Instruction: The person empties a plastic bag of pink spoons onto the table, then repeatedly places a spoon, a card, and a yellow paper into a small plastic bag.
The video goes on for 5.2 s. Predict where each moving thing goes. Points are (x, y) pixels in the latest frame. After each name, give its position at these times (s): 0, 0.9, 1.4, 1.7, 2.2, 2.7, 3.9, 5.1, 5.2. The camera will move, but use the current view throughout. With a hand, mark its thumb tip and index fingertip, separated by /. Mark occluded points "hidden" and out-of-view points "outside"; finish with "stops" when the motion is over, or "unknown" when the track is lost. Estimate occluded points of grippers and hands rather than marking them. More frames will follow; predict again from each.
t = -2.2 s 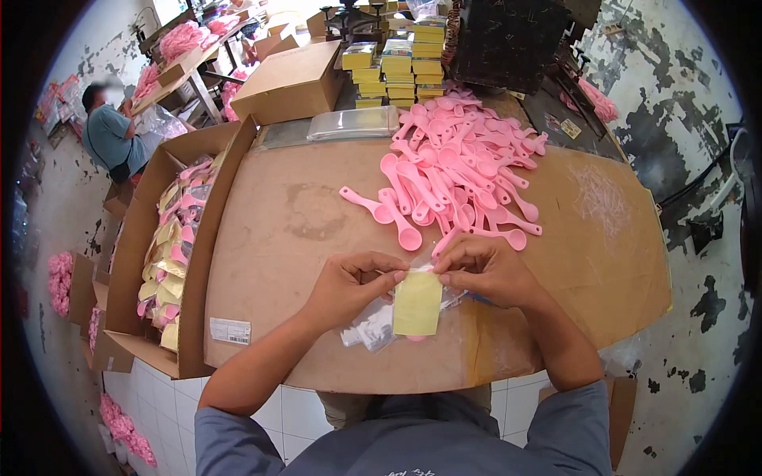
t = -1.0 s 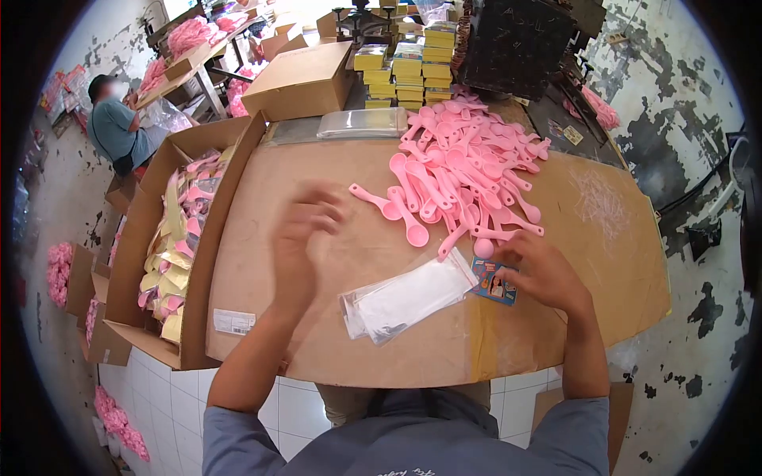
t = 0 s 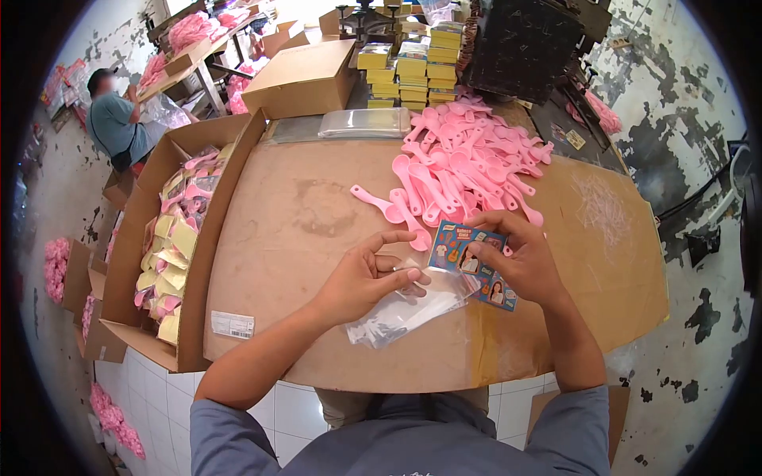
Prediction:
small clear plastic bag: (423, 289) (416, 303) (413, 295) (407, 301) (407, 300) (415, 310) (437, 309) (425, 302) (429, 300)
blue picture card with yellow back: (464, 249) (435, 291) (416, 277) (403, 299) (409, 298) (416, 310) (438, 324) (425, 304) (428, 303)
pink plastic spoon: (487, 236) (487, 236) (487, 236) (487, 236) (489, 241) (458, 255) hidden hidden hidden
left hand: (415, 273)/(414, 238) (422, 298)/(425, 253) (415, 283)/(416, 243) (417, 291)/(423, 256) (420, 283)/(424, 258) (425, 294)/(435, 269) (428, 306)/(441, 266) (410, 272)/(416, 254) (411, 270)/(420, 259)
right hand: (473, 251)/(469, 228) (442, 287)/(436, 271) (443, 277)/(443, 266) (447, 291)/(446, 279) (493, 246)/(493, 221) (468, 251)/(481, 208) (467, 284)/(463, 266) (636, 235)/(634, 210) (635, 224)/(635, 198)

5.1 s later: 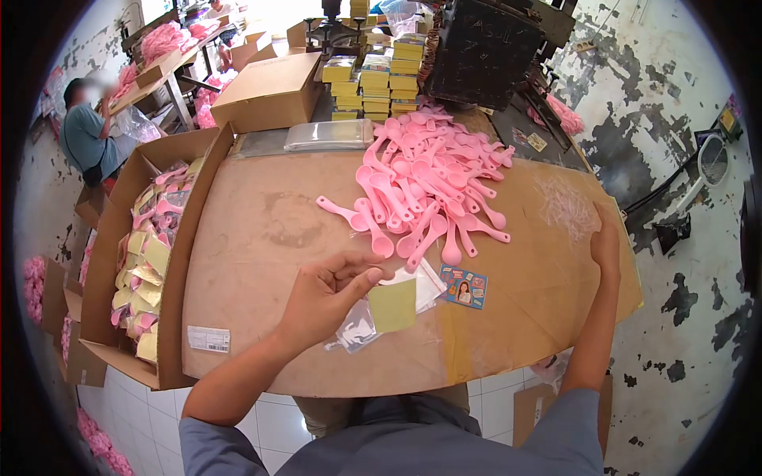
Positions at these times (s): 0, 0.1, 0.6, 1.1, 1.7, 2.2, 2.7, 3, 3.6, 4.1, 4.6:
small clear plastic bag: (393, 303) (396, 302) (399, 302) (404, 301) (405, 303) (403, 297) (368, 249) (170, 214) (170, 214) hidden hidden
blue picture card with yellow back: (393, 306) (396, 304) (399, 305) (404, 304) (405, 305) (403, 298) (365, 242) (172, 210) (172, 210) hidden hidden
pink plastic spoon: hidden hidden hidden hidden hidden hidden (379, 268) (165, 214) (165, 214) hidden hidden
small clear plastic bag: (360, 321) (360, 321) (360, 321) (360, 321) (360, 321) (360, 321) (360, 321) (360, 321) (385, 304) (376, 299) (394, 290)
blue picture card: (463, 287) (463, 287) (463, 287) (463, 287) (463, 287) (463, 287) (463, 287) (462, 286) (468, 267) (426, 294) (433, 254)
left hand: (376, 276)/(381, 258) (378, 274)/(386, 263) (378, 277)/(386, 272) (378, 283)/(387, 268) (377, 279)/(385, 269) (373, 278)/(382, 266) (336, 253)/(338, 234) (307, 229)/(321, 216) (381, 283)/(376, 272) (363, 269)/(363, 260) (386, 275)/(379, 246)
right hand: (600, 229)/(597, 205) (598, 218)/(596, 193) (412, 284)/(404, 267) (424, 273)/(417, 265) (429, 277)/(418, 273) (420, 284)/(410, 256) (448, 257)/(438, 231) (474, 281)/(472, 260) (475, 276)/(476, 263) (436, 299)/(431, 288) (440, 262)/(442, 234)

